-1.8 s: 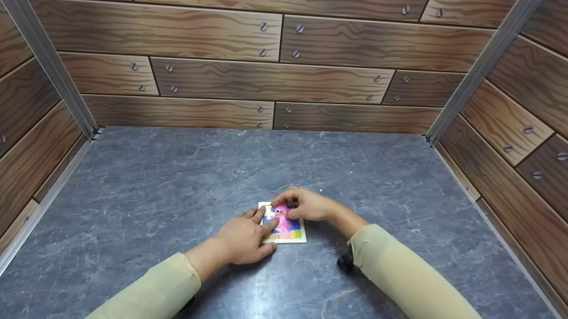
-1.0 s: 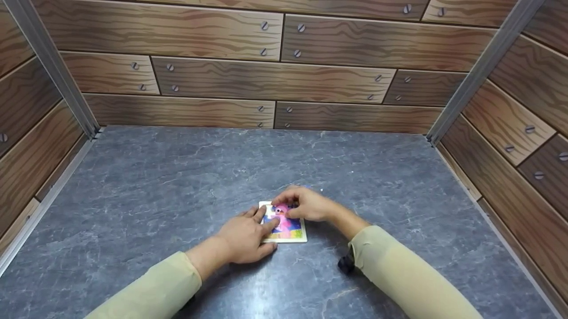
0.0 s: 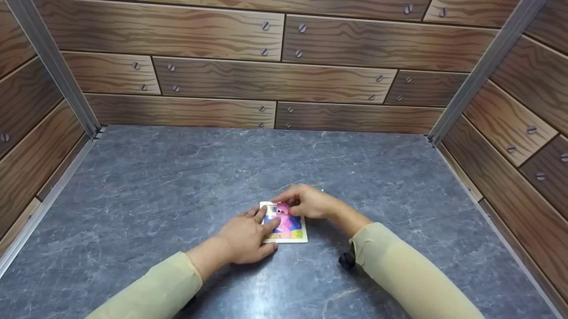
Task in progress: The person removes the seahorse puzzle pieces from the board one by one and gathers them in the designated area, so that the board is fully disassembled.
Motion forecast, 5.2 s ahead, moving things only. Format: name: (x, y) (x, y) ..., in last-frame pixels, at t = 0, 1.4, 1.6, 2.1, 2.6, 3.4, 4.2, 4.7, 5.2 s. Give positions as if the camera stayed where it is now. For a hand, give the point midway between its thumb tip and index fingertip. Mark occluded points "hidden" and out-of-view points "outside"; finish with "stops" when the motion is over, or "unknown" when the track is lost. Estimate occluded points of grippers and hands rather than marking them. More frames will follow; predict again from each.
pink seahorse head puzzle piece: (282, 209) (292, 203) (294, 199) (305, 195) (315, 191) (324, 187) (324, 189) stops
right hand: (290, 211) (300, 203) (303, 200) (314, 196) (325, 192) (333, 189) (335, 190) stops

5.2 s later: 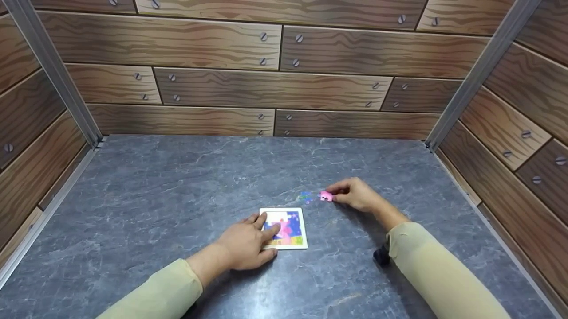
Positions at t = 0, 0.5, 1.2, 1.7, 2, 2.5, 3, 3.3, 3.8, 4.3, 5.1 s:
right hand: (336, 198) (337, 198) (338, 191) (322, 195) (312, 204) (301, 219) (298, 224) stops

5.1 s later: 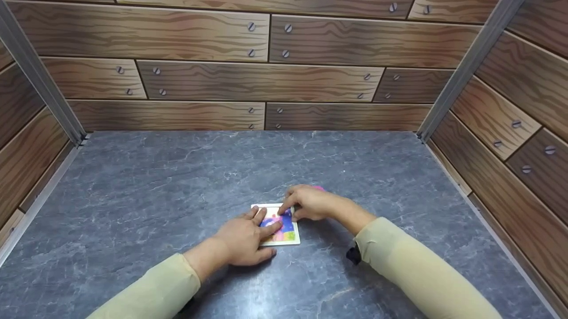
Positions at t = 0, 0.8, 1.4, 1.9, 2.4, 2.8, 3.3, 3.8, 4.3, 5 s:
right hand: (294, 220) (294, 220) (294, 220) (294, 220) (294, 213) (294, 215) (295, 214) (295, 214) (295, 214) (297, 208)

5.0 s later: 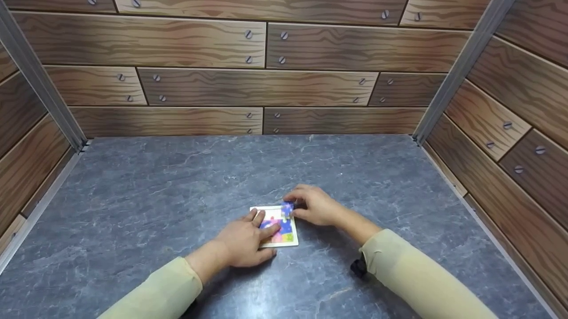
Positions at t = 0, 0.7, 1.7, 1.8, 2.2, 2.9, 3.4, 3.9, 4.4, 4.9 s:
dark blue corner puzzle piece: (288, 210) (299, 196) (322, 191) (324, 190) (331, 191) stops
right hand: (295, 210) (307, 198) (330, 192) (332, 192) (339, 192) (342, 194) (343, 194) (343, 193) (334, 195) (311, 206)

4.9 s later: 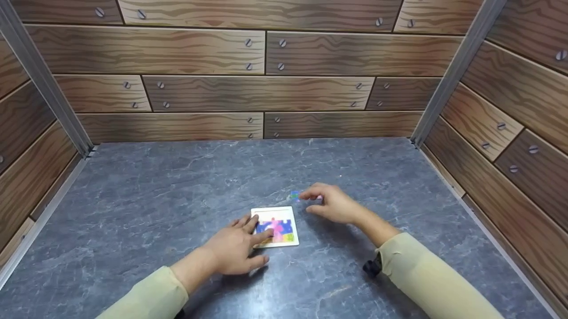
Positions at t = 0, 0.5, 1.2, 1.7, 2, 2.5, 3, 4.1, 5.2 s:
right hand: (311, 207) (288, 215) (276, 221) (277, 227) stops

